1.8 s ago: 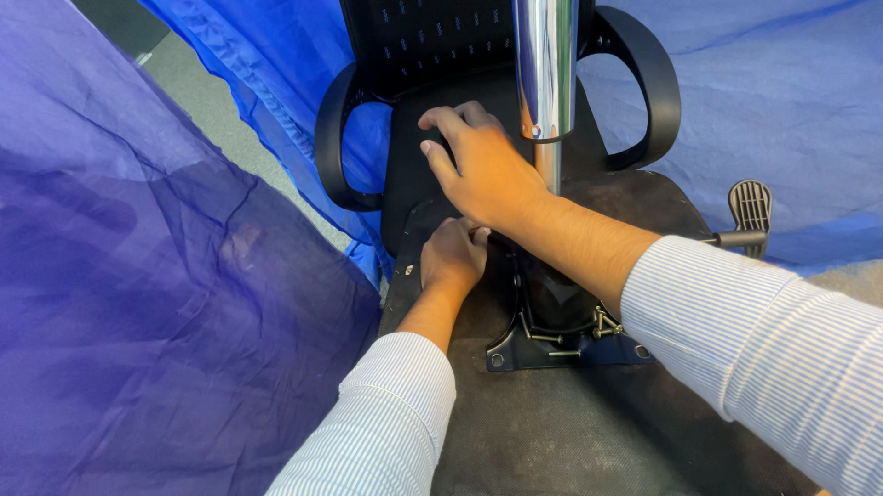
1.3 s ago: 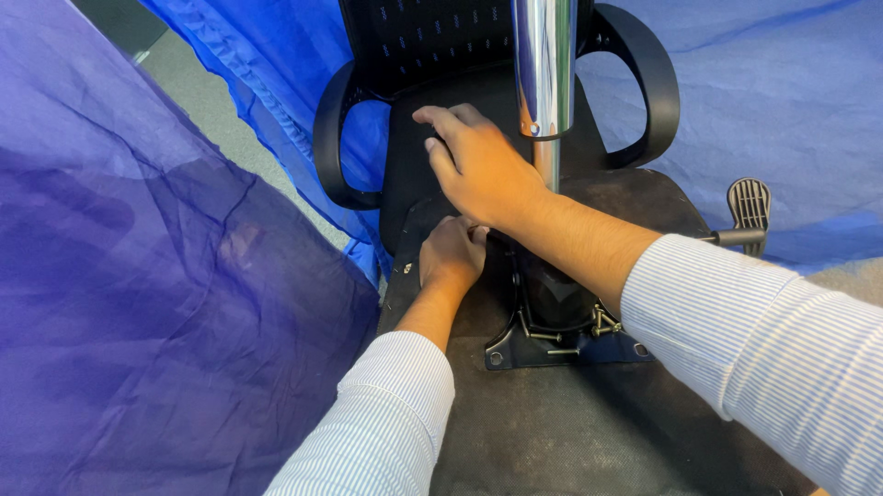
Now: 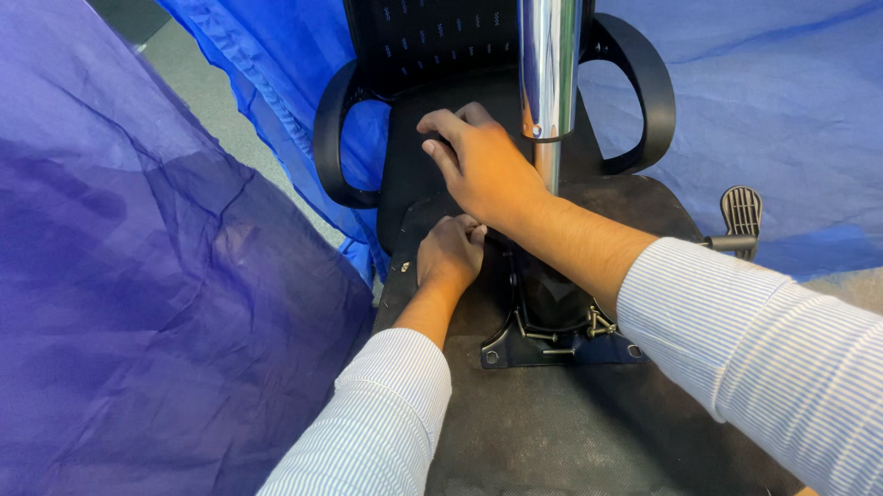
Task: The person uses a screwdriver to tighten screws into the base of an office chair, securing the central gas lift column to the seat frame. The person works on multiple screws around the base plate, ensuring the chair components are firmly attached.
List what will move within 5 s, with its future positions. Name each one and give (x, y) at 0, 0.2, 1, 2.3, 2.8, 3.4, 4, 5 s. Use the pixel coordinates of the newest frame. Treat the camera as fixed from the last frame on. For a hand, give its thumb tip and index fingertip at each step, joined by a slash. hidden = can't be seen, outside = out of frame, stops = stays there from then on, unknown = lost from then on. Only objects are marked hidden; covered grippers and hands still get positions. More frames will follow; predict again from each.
black-handled screwdriver: (446, 145) (440, 133) (470, 201) (469, 202) (470, 211) (473, 192) (477, 198) (461, 128)
left hand: (483, 228)/(477, 229) (483, 227)/(478, 230) (478, 227)/(479, 216) (479, 227)/(476, 209) (481, 232)/(472, 194) (494, 234)/(473, 211) (496, 237)/(476, 212) (498, 244)/(477, 218)
right hand: (432, 147)/(425, 126) (435, 138)/(425, 114) (439, 124)/(434, 98) (433, 132)/(427, 100) (432, 139)/(426, 110) (448, 118)/(444, 81) (444, 115)/(445, 102) (440, 121)/(439, 110)

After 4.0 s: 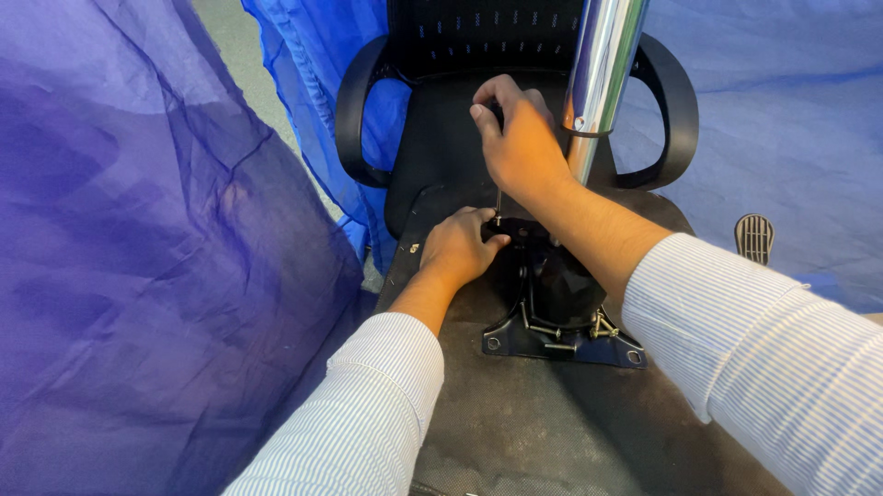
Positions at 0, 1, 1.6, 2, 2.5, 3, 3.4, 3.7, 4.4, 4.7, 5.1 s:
black-handled screwdriver: (498, 196) (496, 124) (496, 119) (493, 114) (504, 212) (492, 125) (503, 213) (488, 128) (483, 134) stops
right hand: (480, 108)/(482, 96) (478, 113)/(477, 102) (481, 117)/(478, 105) (480, 114)/(477, 101) (481, 116)/(472, 105) (473, 122)/(471, 113) (474, 117)/(465, 99) (466, 121)/(466, 112) (459, 131)/(459, 116) (463, 125)/(467, 114) (460, 133)/(459, 120)

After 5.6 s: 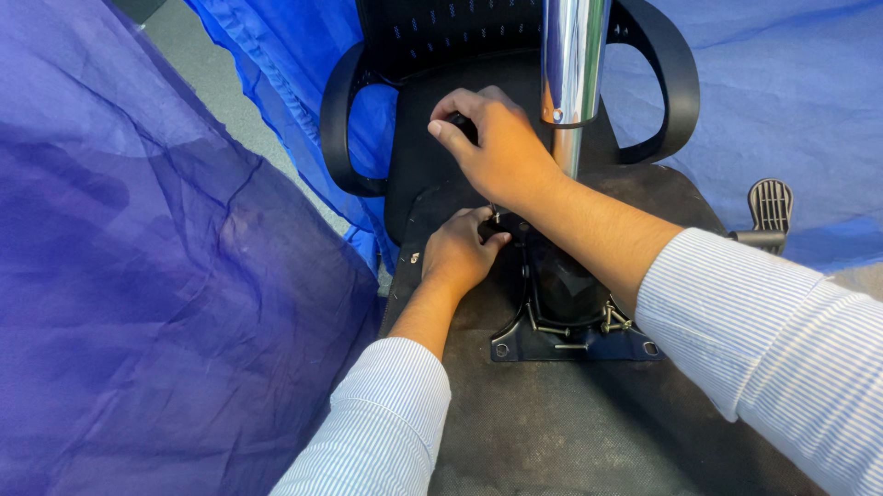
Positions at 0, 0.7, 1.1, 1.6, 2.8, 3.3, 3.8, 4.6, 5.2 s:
right hand: (437, 130)/(440, 120) (446, 124)/(442, 109) (443, 125)/(440, 102) (441, 127)/(435, 106) (436, 142)/(436, 125) (435, 146)/(434, 131) (437, 142)/(441, 124) (447, 140)/(442, 121) (450, 128)/(439, 98)

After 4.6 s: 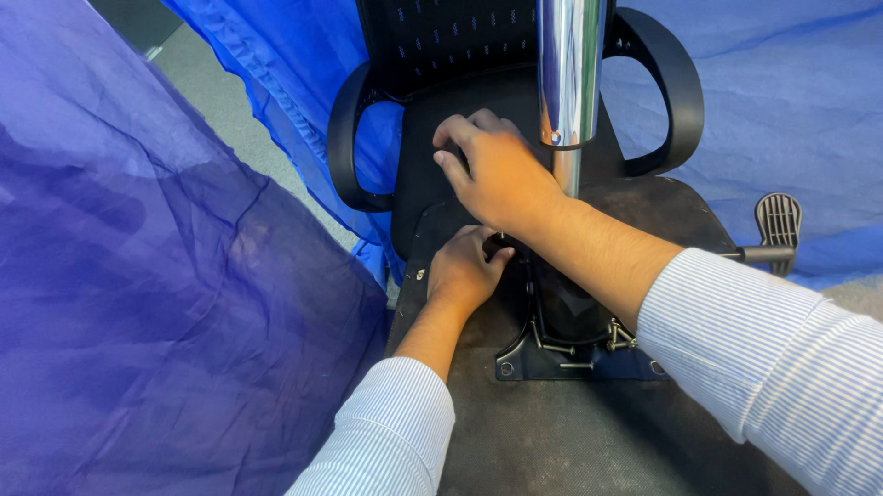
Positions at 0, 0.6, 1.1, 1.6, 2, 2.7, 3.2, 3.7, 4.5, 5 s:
right hand: (446, 158)/(440, 140) (448, 147)/(436, 118) (438, 155)/(429, 130) (437, 158)/(433, 142) (437, 150)/(432, 134) (437, 158)/(435, 144) (435, 159)/(433, 142) (443, 152)/(437, 136) (459, 150)/(449, 127) (453, 146)/(449, 127)

